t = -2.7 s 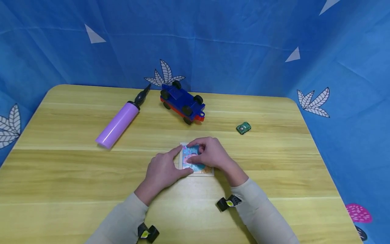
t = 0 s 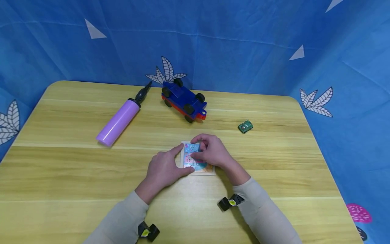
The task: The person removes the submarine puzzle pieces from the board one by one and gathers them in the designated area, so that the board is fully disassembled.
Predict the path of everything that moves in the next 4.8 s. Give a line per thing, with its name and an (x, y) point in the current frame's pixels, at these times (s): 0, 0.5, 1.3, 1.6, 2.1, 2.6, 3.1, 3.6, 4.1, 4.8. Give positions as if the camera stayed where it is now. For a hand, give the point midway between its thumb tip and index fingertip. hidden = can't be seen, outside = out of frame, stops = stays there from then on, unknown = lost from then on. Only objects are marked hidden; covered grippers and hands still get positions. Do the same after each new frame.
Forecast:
blue and pink puzzle piece: (190, 147) (190, 147) (201, 147) (211, 147) (225, 147) (231, 146) stops
right hand: (192, 149) (193, 149) (205, 147) (215, 148) (229, 147) (234, 147) (233, 146) (233, 147) (232, 146) (210, 148)

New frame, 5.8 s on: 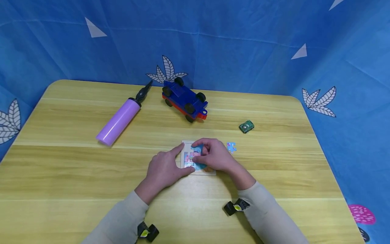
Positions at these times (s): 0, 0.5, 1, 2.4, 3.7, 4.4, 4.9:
light blue puzzle piece: (197, 149) (197, 149) (197, 148) (199, 150) (217, 152) (236, 152) (245, 149)
right hand: (194, 153) (194, 153) (194, 152) (201, 151) (221, 154) (239, 153) (247, 152)

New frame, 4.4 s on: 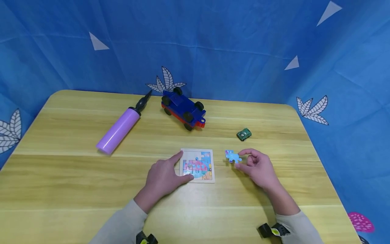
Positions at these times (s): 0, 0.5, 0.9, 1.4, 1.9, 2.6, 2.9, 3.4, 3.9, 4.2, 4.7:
light blue puzzle piece: (234, 158) (242, 156) stops
right hand: (237, 159) (245, 158) (247, 156) (246, 155) (245, 156) (238, 156) (227, 158) (212, 157) (205, 161) stops

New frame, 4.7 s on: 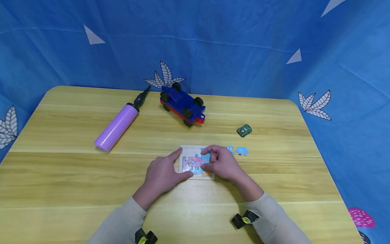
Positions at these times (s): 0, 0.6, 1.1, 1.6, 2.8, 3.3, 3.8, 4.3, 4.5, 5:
blue corner puzzle piece: (206, 155) (205, 154) (205, 154) (204, 154) (205, 159) (212, 162) (227, 165) (241, 165) (246, 164) (257, 157)
right hand: (203, 160) (203, 158) (205, 158) (204, 158) (206, 160) (214, 164) (228, 166) (242, 167) (247, 166) (257, 158)

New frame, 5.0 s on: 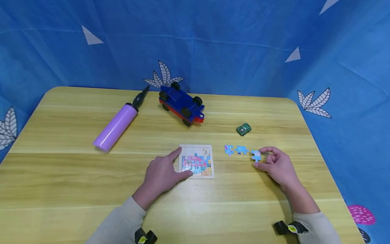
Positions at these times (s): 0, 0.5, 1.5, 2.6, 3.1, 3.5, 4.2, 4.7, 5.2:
right hand: (256, 157) (256, 152) (255, 152) (248, 151) (231, 151) (221, 152) (203, 156) (194, 159) (194, 159)

